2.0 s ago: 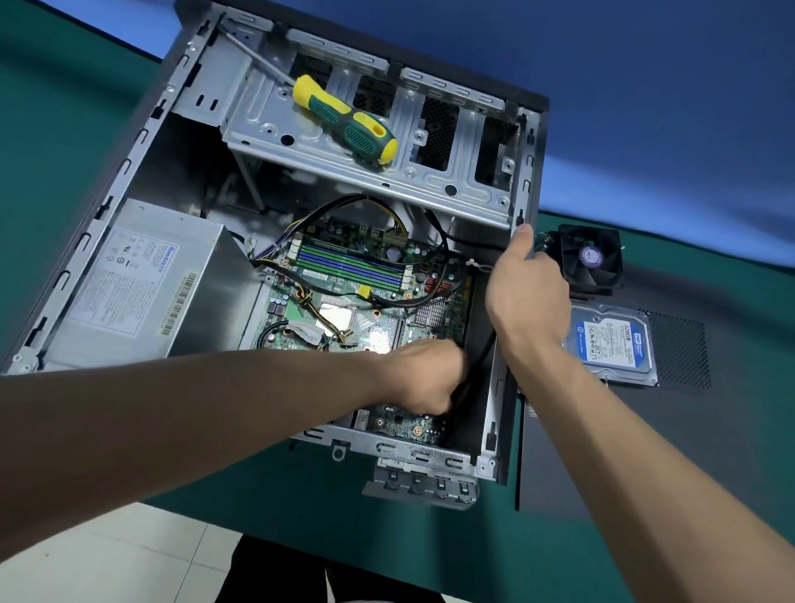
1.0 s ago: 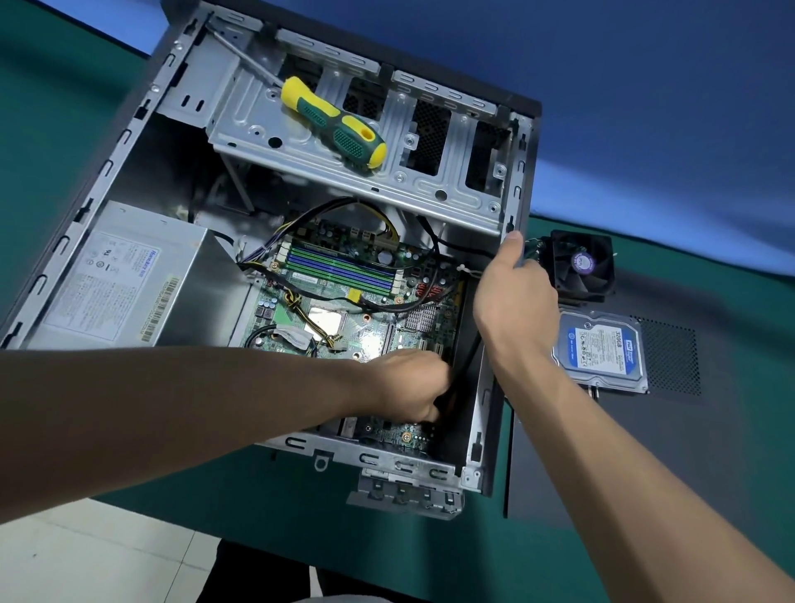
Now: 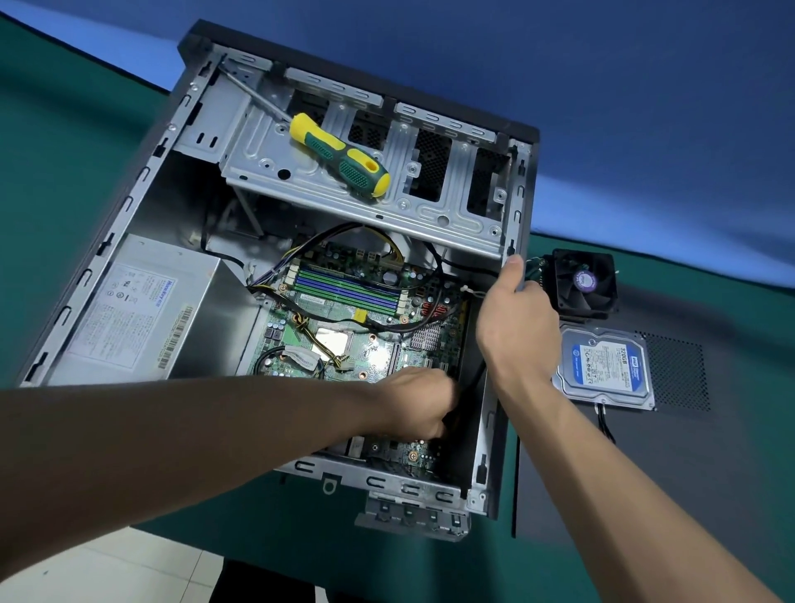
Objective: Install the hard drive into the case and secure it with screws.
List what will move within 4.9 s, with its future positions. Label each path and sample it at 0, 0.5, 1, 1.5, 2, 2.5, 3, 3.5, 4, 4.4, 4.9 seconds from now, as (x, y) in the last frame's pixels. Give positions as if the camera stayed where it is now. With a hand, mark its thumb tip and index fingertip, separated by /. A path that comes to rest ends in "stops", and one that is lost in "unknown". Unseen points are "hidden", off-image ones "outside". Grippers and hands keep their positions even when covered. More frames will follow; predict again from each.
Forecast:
black power cable: (400, 328) (400, 328) (400, 328) (401, 324) (407, 322) (410, 314) (419, 313) (413, 324) (408, 315) stops
left hand: (436, 417)/(425, 416) (439, 422)/(432, 410) (426, 408)/(423, 411) (406, 318)/(412, 293) (411, 307)/(400, 315) (424, 311)/(429, 305) (442, 315)/(440, 327) (444, 342)/(430, 358) (462, 291)/(462, 300) (451, 308)/(455, 296) (453, 307)/(453, 297)

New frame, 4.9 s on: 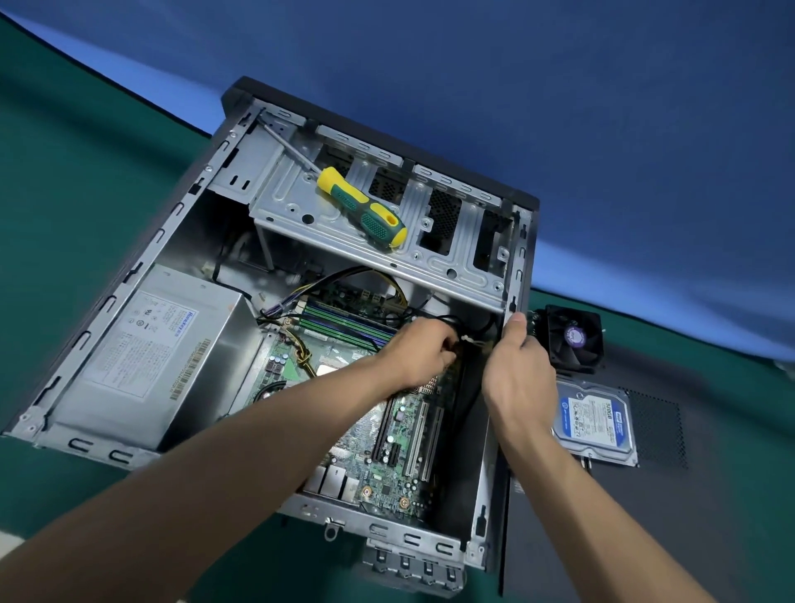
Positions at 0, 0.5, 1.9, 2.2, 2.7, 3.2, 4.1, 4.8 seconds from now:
black power cable: (407, 352) (405, 347) (410, 355) (410, 354) (411, 358) (402, 357) (380, 364) (380, 364)
left hand: (451, 351)/(451, 341) (452, 342)/(452, 331) (458, 355)/(454, 359) (456, 354)/(454, 353) (451, 356)/(451, 359) (454, 354)/(448, 361) (343, 388)/(361, 387) (337, 402)/(348, 410)
right hand: (525, 312)/(502, 339) (526, 311)/(503, 341) (525, 310)/(499, 343) (526, 310)/(499, 344) (526, 312)/(504, 341) (524, 311)/(501, 339) (492, 342)/(513, 355) (482, 352)/(503, 368)

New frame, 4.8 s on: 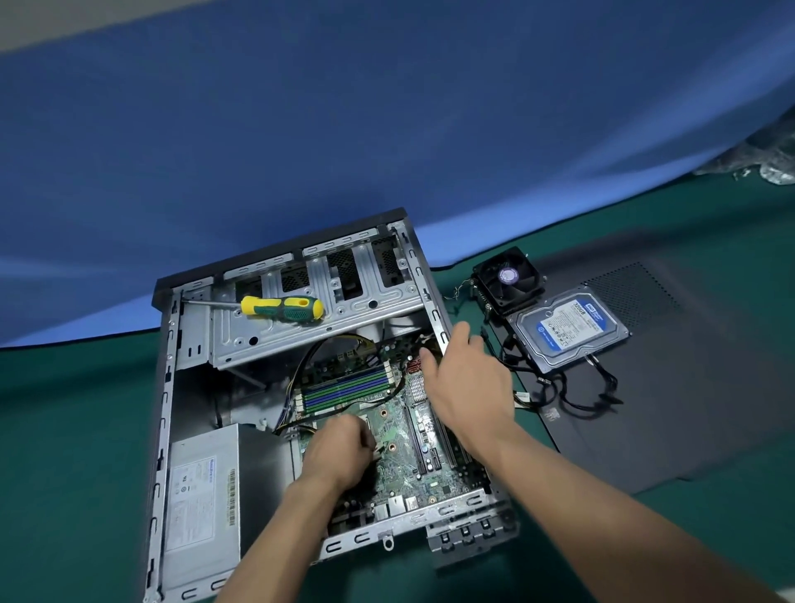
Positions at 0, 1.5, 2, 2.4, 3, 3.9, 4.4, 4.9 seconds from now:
yellow and black power cable: (302, 429) (302, 429) (302, 429) (302, 429) (302, 429) hidden hidden (319, 430)
left hand: (366, 450)/(375, 451) (396, 470)/(406, 480) (396, 469)/(407, 479) (399, 470)/(408, 477) (397, 442)/(388, 450) (335, 454)/(355, 450) (339, 447)/(357, 451) (361, 468)/(362, 480)
right hand: (426, 344)/(452, 343) (424, 342)/(451, 342) (423, 342)/(451, 343) (424, 342)/(451, 342) (420, 345)/(451, 317) (412, 354)/(429, 318) (406, 354)/(428, 304) (403, 367)/(427, 302)

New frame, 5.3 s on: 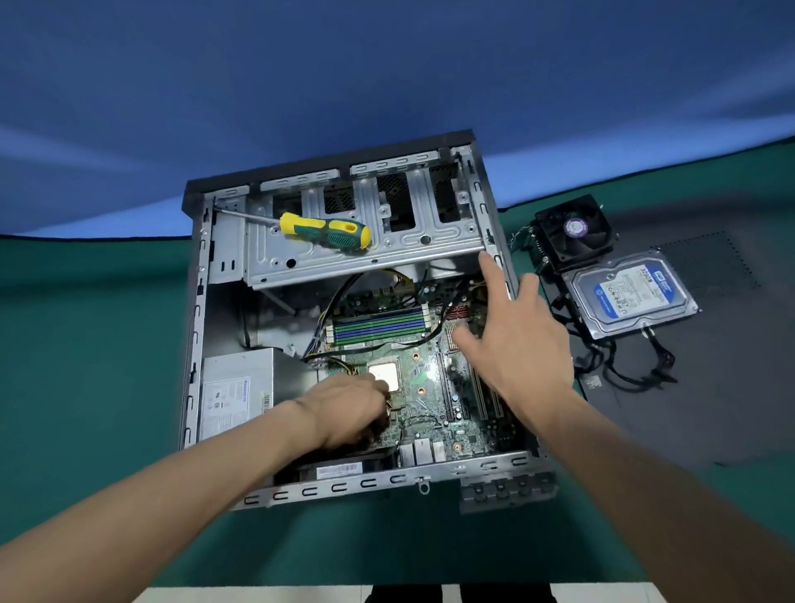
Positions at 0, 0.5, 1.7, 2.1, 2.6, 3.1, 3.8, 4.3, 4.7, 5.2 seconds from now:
yellow and black power cable: (348, 369) (342, 372) (356, 368) (356, 368) (356, 368) (356, 368) (356, 368) (356, 368) (356, 368) (365, 404)
left hand: (369, 416)/(371, 421) (373, 405)/(355, 415) (359, 410)/(354, 425) (349, 425)/(342, 425) (343, 424)/(344, 429) (345, 428)/(351, 431) (338, 431)/(348, 425) (347, 432)/(355, 435) (398, 393)/(406, 397) (382, 393)/(387, 393)
right hand: (459, 315)/(490, 248) (462, 319)/(489, 255) (468, 318)/(490, 252) (469, 317)/(490, 249) (468, 315)/(491, 248) (467, 318)/(492, 248) (470, 318)/(491, 246) (470, 320)/(487, 272) (470, 323)/(486, 276) (440, 356)/(443, 316)

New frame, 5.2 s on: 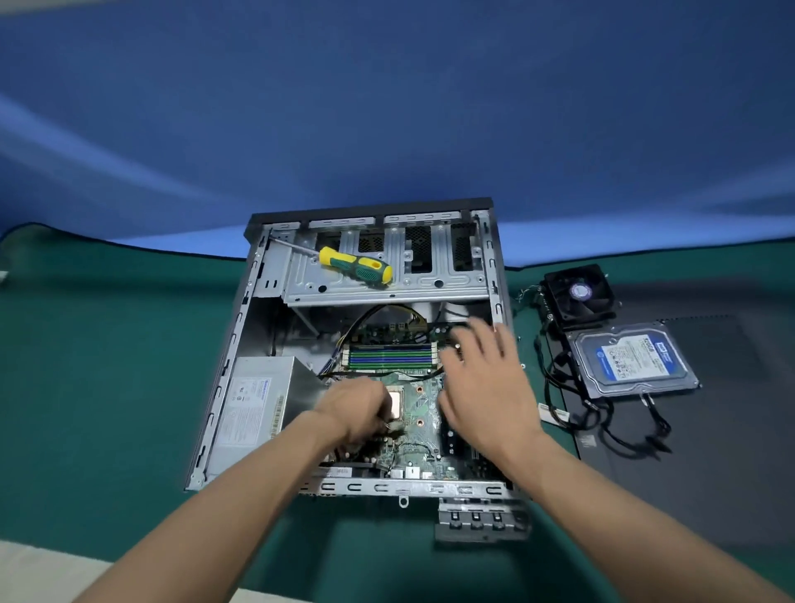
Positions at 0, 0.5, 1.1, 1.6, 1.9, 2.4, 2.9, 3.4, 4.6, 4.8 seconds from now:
hard drive: (631, 358) (631, 358) (631, 358) (631, 358) (631, 358) (631, 358) (631, 358) (624, 362) (599, 293) (569, 271)
yellow and black power cable: (363, 413) (336, 412) (328, 403) (333, 407) (334, 410) (331, 413) (340, 411) (340, 411) (340, 411) hidden
left hand: (382, 416)/(388, 417) (343, 428)/(344, 427) (349, 428)/(350, 421) (353, 421)/(354, 421) (353, 434)/(353, 427) (347, 436)/(345, 433) (462, 361)/(466, 367) (554, 331)/(544, 342) (541, 295)/(550, 312) (528, 237)/(528, 262)
right hand: (437, 386)/(445, 351) (376, 430)/(373, 440) (365, 445)/(375, 450) (364, 450)/(379, 455) (362, 449)/(382, 454) (396, 418)/(390, 430) (485, 350)/(478, 360) (608, 356)/(601, 337) (603, 345)/(604, 253) (603, 273)/(559, 210)

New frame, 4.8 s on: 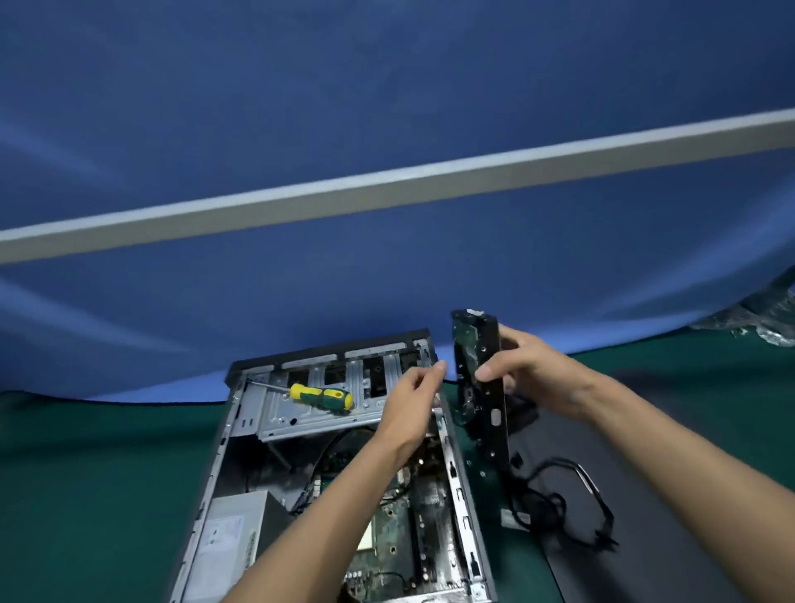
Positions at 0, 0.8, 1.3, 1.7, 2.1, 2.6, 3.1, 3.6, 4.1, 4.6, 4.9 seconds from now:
hard drive: (479, 383) (375, 396) (370, 473) (394, 490) (410, 492) (410, 462) (410, 457) (405, 455) (411, 427) (409, 416) (412, 416)
left hand: (443, 361)/(448, 379) (280, 343)/(312, 373) (349, 451)/(358, 462) (384, 460)/(386, 478) (384, 427)/(402, 463) (385, 410)/(400, 437) (394, 408)/(399, 430) (395, 407)/(397, 429) (394, 403)/(395, 432) (389, 406)/(395, 430) (419, 405)/(414, 421)
right hand: (480, 385)/(451, 344) (381, 364)/(372, 381) (381, 422)/(397, 440) (411, 445)/(425, 446) (420, 443)/(428, 445) (397, 468)/(415, 453) (390, 488)/(410, 441) (390, 497)/(423, 458) (398, 442)/(427, 409) (431, 401)/(443, 419) (492, 424)/(490, 434)

